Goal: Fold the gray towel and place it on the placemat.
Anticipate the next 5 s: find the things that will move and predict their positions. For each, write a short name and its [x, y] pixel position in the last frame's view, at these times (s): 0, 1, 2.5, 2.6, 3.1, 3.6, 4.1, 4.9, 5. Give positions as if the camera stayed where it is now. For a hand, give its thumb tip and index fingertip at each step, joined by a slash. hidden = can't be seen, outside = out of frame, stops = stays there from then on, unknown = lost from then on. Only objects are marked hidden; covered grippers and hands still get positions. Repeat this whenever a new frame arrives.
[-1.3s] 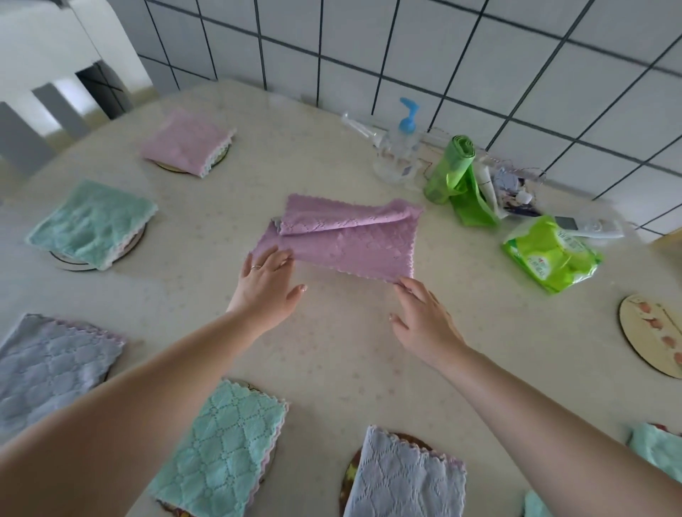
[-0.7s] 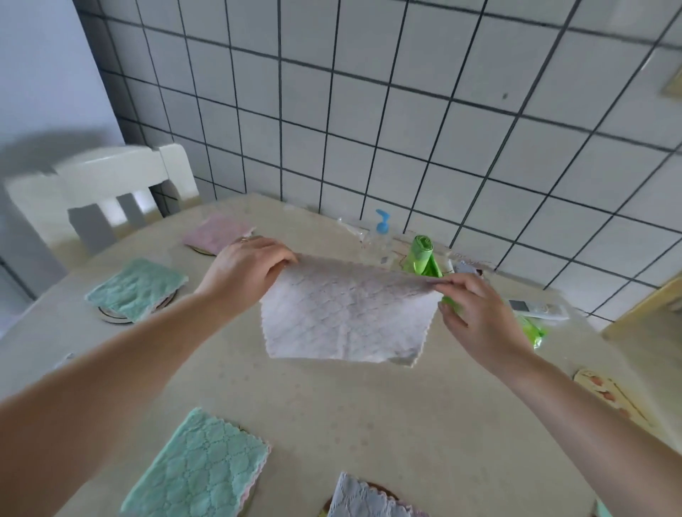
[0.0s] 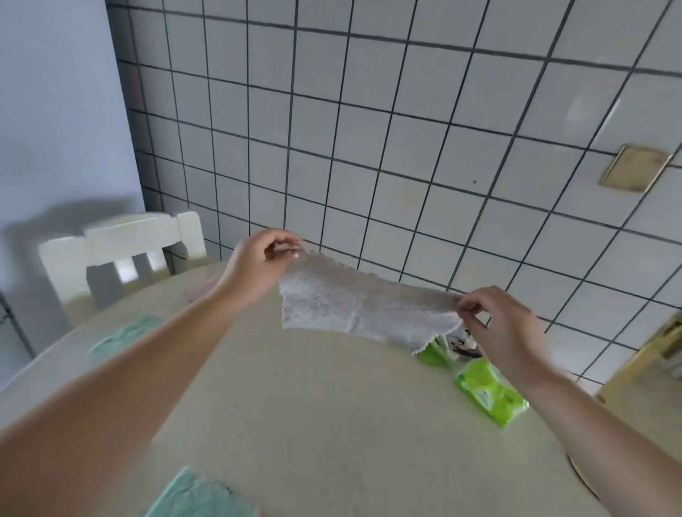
gray and pink towel: [364, 305] [341, 455] [343, 447] [343, 448] [342, 445] [343, 447] [338, 429] [338, 440] [334, 446]
left hand: [296, 254]/[302, 242] [262, 439]/[276, 428] [333, 446]/[339, 425] [326, 445]/[329, 418] [324, 454]/[332, 451] [332, 479]/[335, 479] [306, 404]/[314, 406] [292, 457]/[313, 432] [289, 450]/[308, 441]
right hand: [464, 317]/[458, 310] [413, 479]/[411, 477] [350, 447]/[354, 421] [354, 453]/[362, 427] [371, 425]/[370, 412] [363, 413]/[355, 403] [371, 432]/[371, 426] [377, 476]/[360, 458] [371, 492]/[362, 467]

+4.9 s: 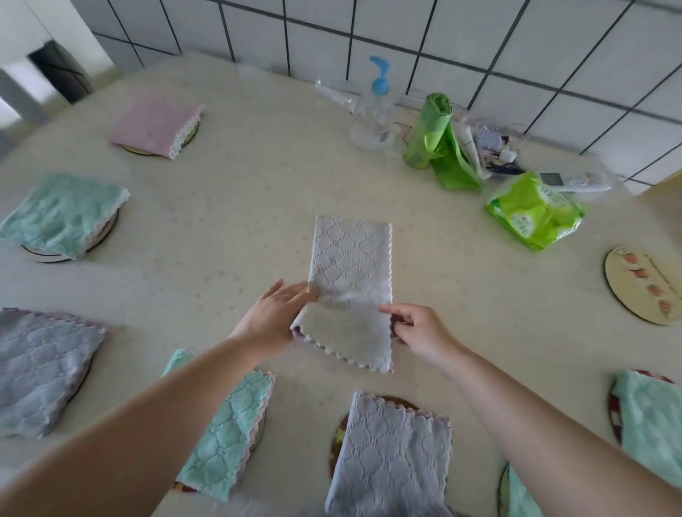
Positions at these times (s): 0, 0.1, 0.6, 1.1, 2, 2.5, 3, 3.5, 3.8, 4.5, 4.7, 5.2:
gray and pink towel: [350, 293] [346, 302] [343, 326] [346, 314] [344, 313] [343, 315] [359, 342] [526, 466] outside outside outside [671, 285]
left hand: [300, 319]/[319, 290] [294, 318]/[314, 301] [295, 327]/[290, 345] [303, 300]/[293, 319] [341, 320]/[329, 280] [302, 321]/[287, 288] [324, 333]/[329, 324] [482, 448]/[472, 423] outside/[577, 496] [650, 396]/[648, 377] [654, 341]/[648, 323] [657, 279]/[653, 263]
right hand: [398, 325]/[377, 309] [393, 343]/[380, 319] [376, 349]/[386, 367] [382, 322]/[384, 337] [351, 320]/[353, 286] [376, 328]/[387, 303] [386, 343]/[387, 348] [576, 473]/[569, 460] outside outside outside outside

